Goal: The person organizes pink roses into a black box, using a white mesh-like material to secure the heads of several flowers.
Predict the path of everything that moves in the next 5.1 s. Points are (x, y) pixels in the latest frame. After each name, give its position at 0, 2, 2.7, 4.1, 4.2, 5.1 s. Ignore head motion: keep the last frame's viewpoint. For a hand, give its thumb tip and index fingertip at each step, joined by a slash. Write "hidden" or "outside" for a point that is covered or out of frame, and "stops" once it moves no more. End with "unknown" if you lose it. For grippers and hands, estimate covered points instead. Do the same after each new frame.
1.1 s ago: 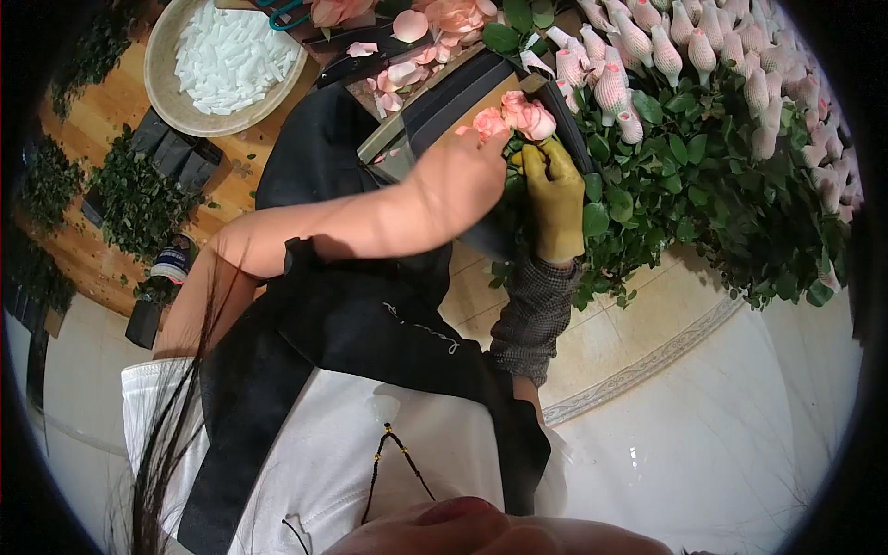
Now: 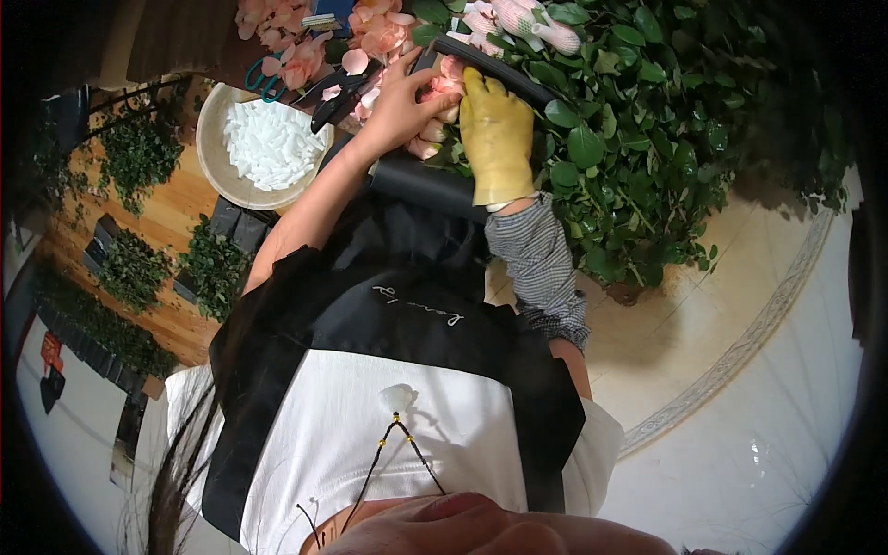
black corrugated wrapping paper: (433, 183) (452, 160) (445, 150) (484, 128) stops
left hand: (456, 102)/(440, 74) (336, 37)/(339, 31) (132, 43)/(129, 36) (421, 167)/(435, 127) (422, 166)/(435, 126) (424, 176)/(427, 128)
right hand: (476, 100)/(479, 70) (475, 125)/(486, 73) (466, 124)/(472, 73) (541, 203)/(567, 197) (555, 193)/(575, 185) (676, 169)/(687, 146)

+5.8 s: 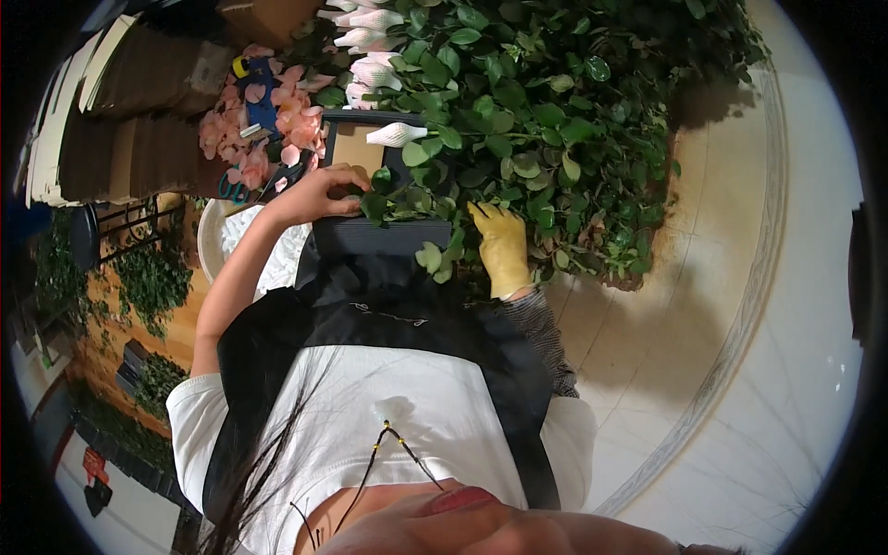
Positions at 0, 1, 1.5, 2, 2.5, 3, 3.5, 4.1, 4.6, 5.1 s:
pink rose with leafy stem: (416, 208) (408, 200) (403, 194) (403, 198) (397, 203) (397, 202) (396, 209) (391, 206) stops
pink rose with leafy stem: hidden hidden (471, 94) (452, 114) (441, 49) (437, 122) (421, 175) (410, 171) (416, 170) (417, 179)
white mesh sleeve: hidden hidden hidden hidden (323, 22) (347, 107) (358, 161) hidden hidden hidden
left hand: (352, 211)/(367, 189) (343, 198)/(359, 189) (335, 188)/(359, 167) (339, 193)/(355, 175) (347, 192)/(354, 171) (350, 194)/(362, 173) (345, 189)/(360, 173) (347, 192)/(367, 156) (354, 189)/(365, 148) (358, 185)/(366, 145)
right hand: (483, 231)/(472, 202) (480, 215)/(475, 193) (512, 130)/(511, 113) (493, 110)/(496, 101) (537, 91)/(525, 63) (528, 162)/(520, 140) (479, 205)/(475, 179) (600, 127)/(599, 98) (602, 97)/(605, 81) (565, 100)/(566, 85)

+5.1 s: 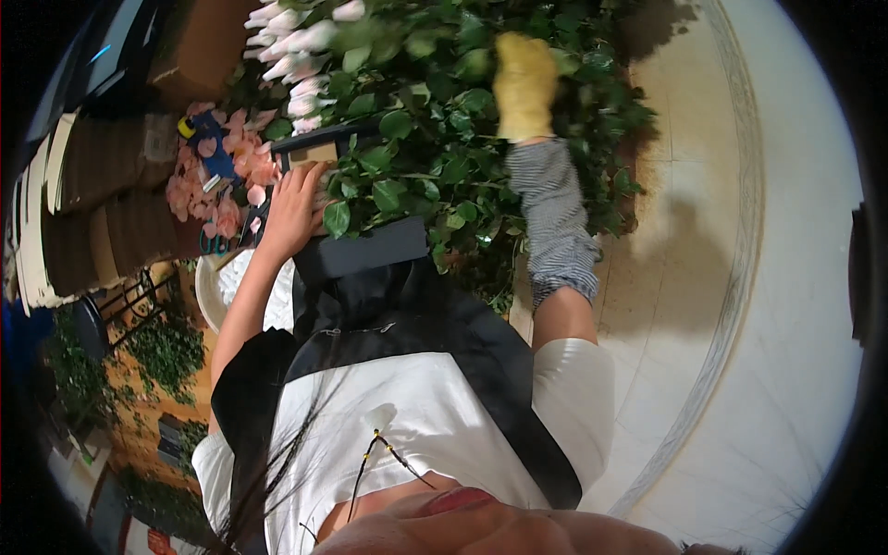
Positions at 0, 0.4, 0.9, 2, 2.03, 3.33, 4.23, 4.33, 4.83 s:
pink rose with leafy stem: (361, 214) (359, 218) (359, 219) (357, 217) (356, 216) (345, 222) (347, 216) (348, 217) (334, 222)
pink rose with leafy stem: (382, 180) hidden hidden hidden hidden hidden (324, 195) (324, 195) (341, 191)
pink rose with leafy stem: (409, 49) (390, 149) (396, 162) (399, 153) (397, 153) hidden (315, 173) stops
white mesh sleeve: hidden hidden hidden hidden hidden (311, 230) (332, 220) (291, 200) hidden
white mesh sleeve: (311, 39) (313, 154) hidden hidden hidden hidden (312, 174) stops
left hand: (327, 203)/(323, 163) (325, 207)/(322, 165) (314, 205)/(321, 169) (324, 204)/(325, 169) (326, 203)/(326, 169) (333, 200)/(326, 157) (316, 217)/(306, 227) (262, 208)/(264, 217) (327, 192)/(323, 191)
right hand: (503, 62)/(500, 47) (497, 157)/(482, 144) (469, 178)/(457, 165) (465, 138)/(468, 116) (469, 128)/(472, 107) (466, 153)/(474, 126) (371, 216)/(379, 206) (377, 214)/(384, 206) (374, 199)/(380, 184)

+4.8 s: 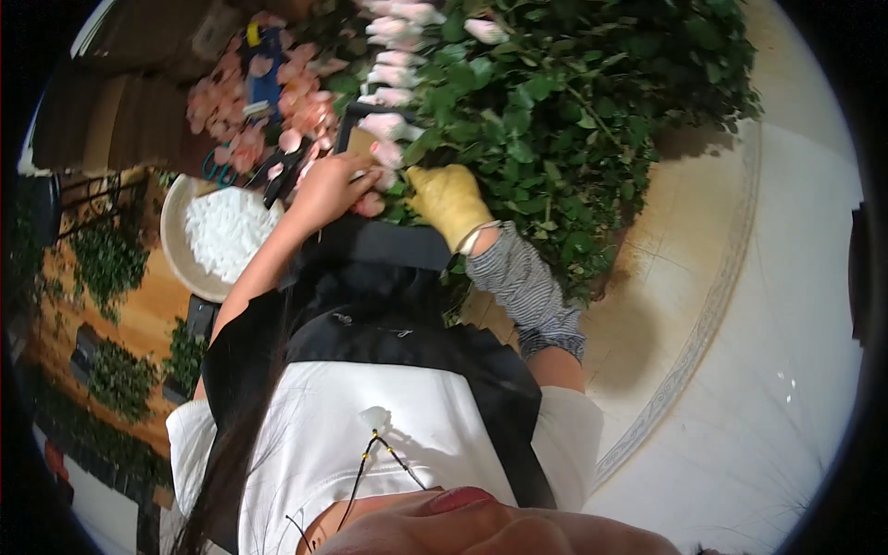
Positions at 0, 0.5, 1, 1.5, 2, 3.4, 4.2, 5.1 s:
pink rose with leafy stem: (387, 126) (387, 126) (387, 126) (387, 126) (387, 126) (387, 126) (431, 122) (452, 107)
white mesh sleeve: (387, 153) (381, 152) (367, 155) (378, 151) (379, 155) (286, 101) hidden hidden
white mesh sleeve: (383, 125) (383, 125) (383, 125) (383, 125) (383, 125) (383, 125) (404, 115) (436, 102)
left hand: (374, 172)/(367, 169) (378, 154)/(360, 149) (328, 134)/(328, 137) (360, 146)/(365, 126) (361, 149)/(356, 138) (241, 115)/(239, 106) (391, 143)/(383, 135) (349, 93)/(342, 86)
right hand: (408, 197)/(417, 184) (401, 170)/(422, 164) (408, 176)/(421, 163) (412, 174)/(424, 166) (417, 174)/(423, 157) (405, 172)/(425, 162) (429, 162)/(438, 153) (440, 153)/(452, 162)

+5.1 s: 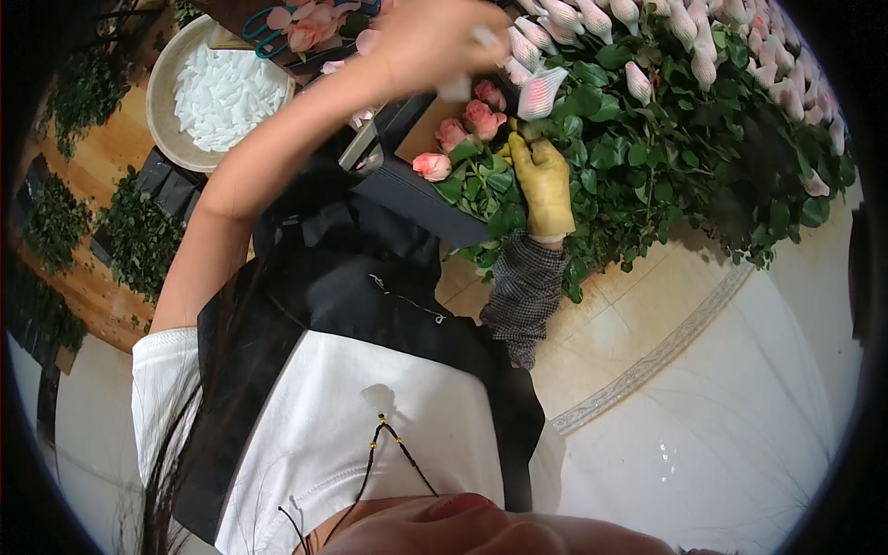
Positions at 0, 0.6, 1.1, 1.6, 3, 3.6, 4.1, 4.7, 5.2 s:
pink rose with leafy stem: (433, 166) (433, 166) (433, 166) (433, 166) (433, 166) (415, 157) hidden hidden (423, 166)
pink rose with leafy stem: (452, 135) (452, 135) (452, 135) (452, 135) (452, 135) (435, 138) hidden hidden (441, 149)
pink rose with leafy stem: (483, 121) (483, 121) (483, 121) (483, 121) (483, 121) (483, 121) (479, 135) (473, 141) (459, 132)
pink rose with leafy stem: (490, 96) (490, 96) (490, 96) (490, 96) (490, 96) (490, 96) (490, 96) (487, 99) (465, 103)
pink rose with leafy stem: (538, 97) (525, 102) (525, 108) (520, 97) stops
white mesh sleeve: (538, 93) (525, 99) (525, 105) hidden hidden hidden hidden hidden hidden
left hand: (485, 44)/(478, 29) (551, 73)/(540, 50) (542, 93)/(529, 71) (231, 79)/(210, 58) (413, 122)/(417, 107) (415, 114)/(427, 90) (427, 164)/(445, 148) (423, 166)/(443, 147) (464, 111)/(458, 75)
right hand: (511, 140)/(515, 152) (513, 138)/(515, 135) (511, 135)/(514, 131) (505, 165)/(514, 146) (461, 194)/(465, 177) (430, 169)/(453, 146) (464, 148)/(475, 134) (490, 132)/(502, 128) (467, 131)/(482, 101)

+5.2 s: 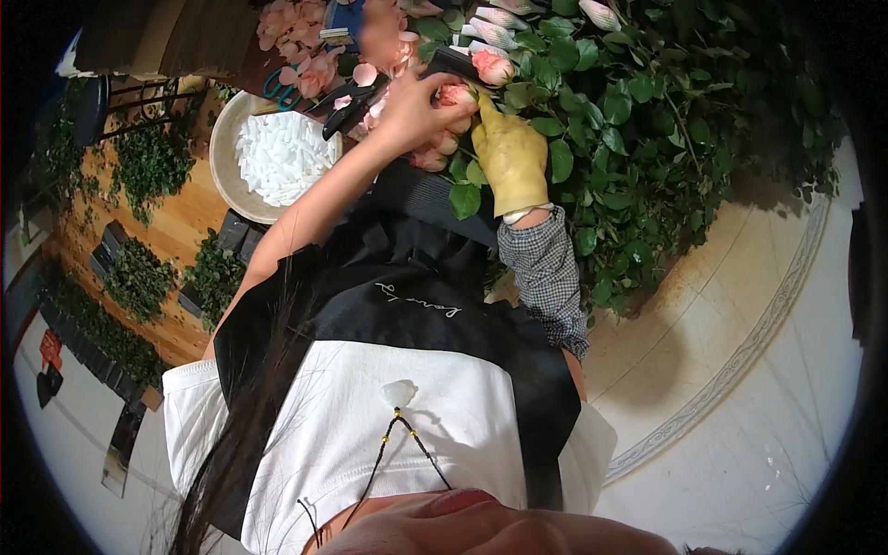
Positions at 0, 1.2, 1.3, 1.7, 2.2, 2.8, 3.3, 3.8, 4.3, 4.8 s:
black corrugated wrapping paper: (427, 198) (427, 198) (427, 198) (427, 198) (427, 198) (427, 198) (427, 198) (427, 198) (436, 200) (422, 169)
brown cardboard piece: hidden hidden hidden hidden hidden hidden (374, 80) (457, 115) stops
pink rose with leafy stem: (493, 67) (472, 80) (471, 82) (469, 82) (465, 80) (465, 80) (465, 80) hidden hidden hidden
left hand: (465, 107)/(451, 78) (479, 109)/(462, 85) (478, 110)/(461, 87) (353, 122)/(357, 112) (235, 53)/(232, 41) (193, 25)/(166, 14) (380, 93)/(368, 47) (446, 163)/(483, 94) (444, 155)/(470, 96) (437, 143)/(467, 96)
right hand: (476, 125)/(481, 94) (488, 124)/(501, 95) (483, 129)/(499, 101) (479, 130)/(487, 101) (483, 135)/(489, 103) (463, 130)/(475, 101) (462, 126)/(469, 102) (462, 108)/(475, 106) (468, 229)/(468, 206) (453, 191)/(472, 186)

